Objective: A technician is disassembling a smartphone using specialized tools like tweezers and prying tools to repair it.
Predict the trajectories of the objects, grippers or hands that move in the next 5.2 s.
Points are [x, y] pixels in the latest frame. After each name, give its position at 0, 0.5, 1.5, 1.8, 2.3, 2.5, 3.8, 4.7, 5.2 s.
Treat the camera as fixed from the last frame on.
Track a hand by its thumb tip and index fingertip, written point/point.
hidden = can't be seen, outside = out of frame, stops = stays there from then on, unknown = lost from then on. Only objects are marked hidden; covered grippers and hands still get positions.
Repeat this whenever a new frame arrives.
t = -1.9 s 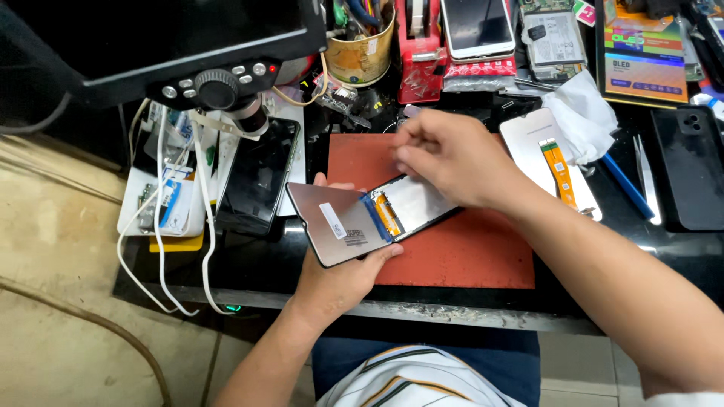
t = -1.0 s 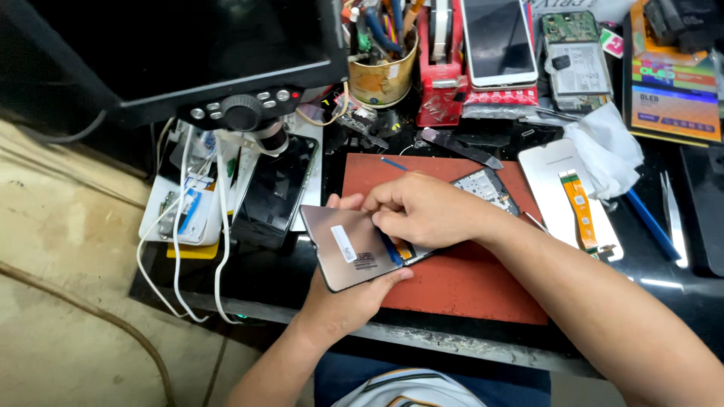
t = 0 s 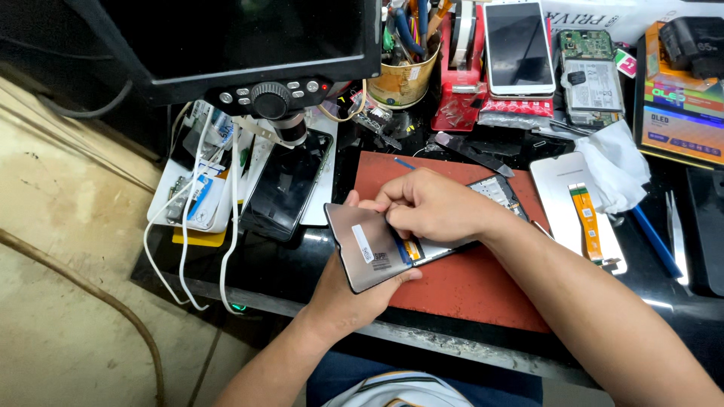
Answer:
left hand: [418, 273]/[397, 214] [420, 275]/[408, 228] [424, 272]/[419, 233] [424, 272]/[414, 231] [421, 275]/[389, 211] [423, 274]/[397, 213] [424, 272]/[407, 222] stops
right hand: [397, 218]/[381, 229] [393, 221]/[386, 229] [394, 219]/[384, 227] [395, 222]/[389, 228] [396, 201]/[398, 198] [400, 226]/[412, 223] [400, 223]/[399, 215] [395, 217]/[398, 210] [396, 214]/[408, 208]

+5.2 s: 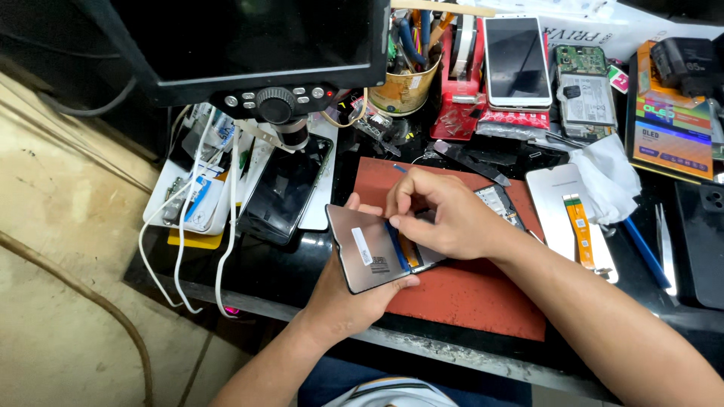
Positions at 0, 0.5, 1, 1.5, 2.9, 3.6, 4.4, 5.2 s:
metal tweezers: [547, 245] [547, 245] [575, 266] [526, 151] [417, 162] [414, 163] [434, 150] [401, 167]
left hand: [417, 280]/[402, 224] [415, 280]/[378, 213] [415, 282]/[388, 221] [415, 281]/[364, 203] [419, 275]/[396, 221] [418, 278]/[396, 223] [416, 279]/[402, 242] [417, 279]/[394, 224]
right hand: [394, 220]/[406, 214] [532, 174]/[525, 173] [596, 301]/[588, 272] [512, 178]/[510, 172] [401, 187]/[403, 175] [400, 188]/[395, 173] [422, 179]/[424, 167] [391, 201]/[392, 178]

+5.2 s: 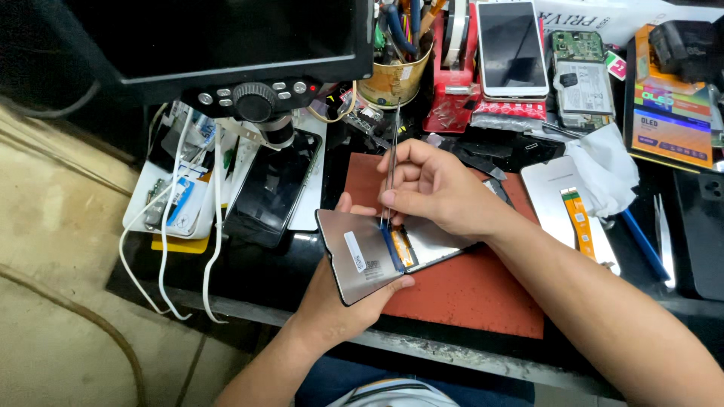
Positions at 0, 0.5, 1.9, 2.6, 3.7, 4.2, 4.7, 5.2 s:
metal tweezers: [391, 166] [395, 161] [402, 239] [404, 254] hidden [535, 365] [576, 262] hidden
blue protective film strip: [391, 248] [392, 246] [393, 252] [389, 243] outside hidden hidden hidden
left hand: [411, 281]/[386, 223] [411, 282]/[392, 225] [413, 279]/[405, 239] [410, 284]/[391, 229] [405, 283]/[366, 211] [406, 283]/[340, 199] [404, 283]/[377, 220] [405, 281]/[389, 230]
right hand: [382, 200]/[383, 175] [385, 199]/[382, 173] [393, 235]/[394, 237] [404, 240]/[402, 230] [620, 380]/[586, 373] [551, 385]/[529, 342] [595, 253]/[594, 229] [525, 216]/[506, 192]

